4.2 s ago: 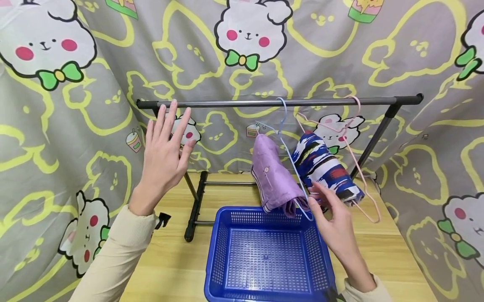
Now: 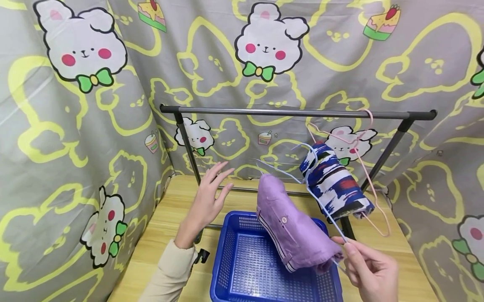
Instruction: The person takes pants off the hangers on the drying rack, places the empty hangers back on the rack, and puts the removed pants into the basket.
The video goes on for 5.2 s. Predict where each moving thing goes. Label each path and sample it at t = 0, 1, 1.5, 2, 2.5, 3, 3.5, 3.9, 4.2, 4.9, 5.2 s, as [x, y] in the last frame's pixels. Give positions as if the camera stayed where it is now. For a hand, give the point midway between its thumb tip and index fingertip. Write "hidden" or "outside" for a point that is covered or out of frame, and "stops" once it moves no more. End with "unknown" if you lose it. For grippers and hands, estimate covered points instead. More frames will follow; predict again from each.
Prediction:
purple pants: [291, 228] [283, 235] [282, 240] [280, 248] [280, 257] [279, 257] [277, 249] [277, 248] [279, 247] [279, 244] [279, 243]
light blue hanger: [304, 193] [290, 201] [285, 207] [278, 216] [274, 221] [272, 221] [269, 223] [273, 218] [274, 216] [276, 213] [275, 212]
left hand: [233, 177] [246, 200] [255, 205] [261, 218] [259, 235] [253, 239] [253, 237] [253, 234] [255, 234] [254, 229] [254, 227]
right hand: [345, 246] [335, 253] [335, 258] [332, 258] [334, 258] [335, 251] [331, 246] [331, 238] stops

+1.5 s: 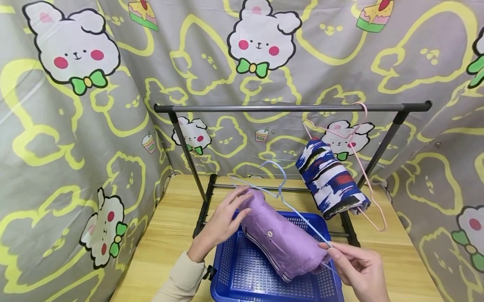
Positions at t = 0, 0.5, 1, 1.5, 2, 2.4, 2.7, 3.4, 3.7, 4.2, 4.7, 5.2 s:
purple pants: [278, 237] [277, 245] [277, 253] [276, 253] [274, 245] [275, 245] [276, 244] [276, 240] [276, 239] [275, 242] [276, 240] [275, 237]
light blue hanger: [281, 204] [274, 213] [270, 218] [268, 218] [266, 220] [269, 215] [271, 213] [272, 210] [271, 209] [265, 213] [264, 209] [260, 209]
left hand: [252, 202] [258, 215] [257, 232] [250, 236] [251, 234] [251, 232] [253, 231] [252, 226] [252, 224] [250, 226] [250, 223] [251, 221]
right hand: [331, 253] [327, 253] [329, 253] [330, 246] [328, 241] [327, 233] [329, 230] [328, 229] [328, 230] [322, 232] [321, 233] [313, 233]

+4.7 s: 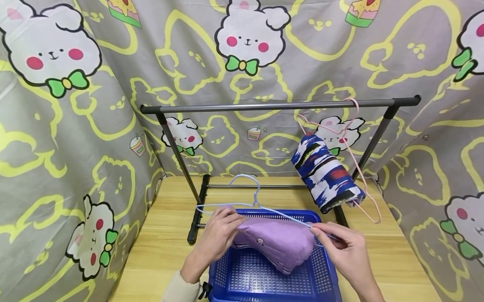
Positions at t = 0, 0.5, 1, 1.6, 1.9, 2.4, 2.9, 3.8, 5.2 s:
light blue hanger: [258, 211] [254, 210] [254, 211] [261, 211] [266, 210] [276, 208] [284, 203] [303, 176] [309, 154]
left hand: [245, 225] [246, 223] [243, 223] [241, 222] [241, 223] [237, 224] [230, 226] [234, 226] [236, 229]
right hand: [315, 232] [308, 232] [306, 232] [312, 235] [315, 234] [324, 234] [332, 233] [348, 217] [343, 185]

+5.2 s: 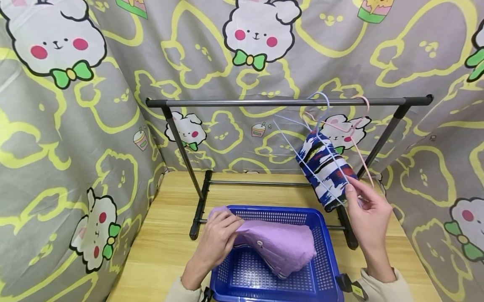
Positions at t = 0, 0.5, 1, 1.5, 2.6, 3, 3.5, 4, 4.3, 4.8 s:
left hand: [241, 226] [241, 226] [241, 227] [241, 227] [244, 228] [244, 228] [248, 228] [249, 228] [252, 229] [259, 232]
right hand: [351, 184] [347, 186] [342, 187] [339, 195] [333, 215] [321, 223] [303, 231] [287, 245] [288, 244] [294, 240]

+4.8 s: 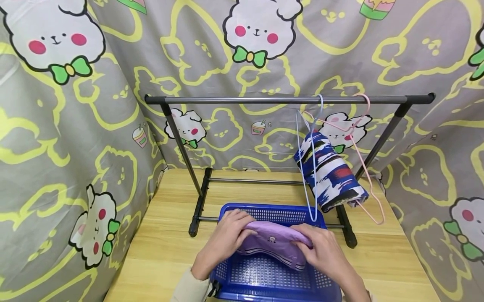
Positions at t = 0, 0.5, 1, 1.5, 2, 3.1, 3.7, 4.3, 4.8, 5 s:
purple pants: [271, 242] [273, 239] [272, 229] [270, 235] [268, 239] [268, 249] [272, 262] stops
left hand: [258, 230] [257, 232] [257, 236] [261, 242] [259, 249] [259, 263] [256, 253] [255, 213] [244, 175] [241, 159]
right hand: [292, 239] [293, 235] [292, 236] [295, 247] [291, 253] [292, 272] [295, 267] [314, 240] [333, 222] [347, 211]

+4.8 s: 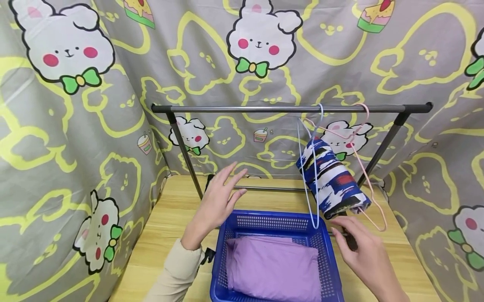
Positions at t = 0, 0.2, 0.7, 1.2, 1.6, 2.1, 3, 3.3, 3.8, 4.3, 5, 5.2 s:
pink hanger: [351, 158] [351, 158] [351, 158] [351, 157] [349, 157] [350, 158] [372, 161] [376, 170] [359, 190] [332, 194] [309, 201] [306, 203]
blue and white patterned pants: [332, 179] [332, 179] [332, 179] [329, 179] [331, 179] [331, 180] [345, 184] [351, 198] [342, 218] [324, 228] [306, 237] [302, 238]
left hand: [246, 181] [242, 165] [239, 130] [238, 111] [239, 108] stops
right hand: [334, 228] [347, 217] [376, 198] [372, 195] [366, 195] [365, 196] [396, 201] [407, 217] [396, 234] [377, 237] [358, 244] [355, 244]

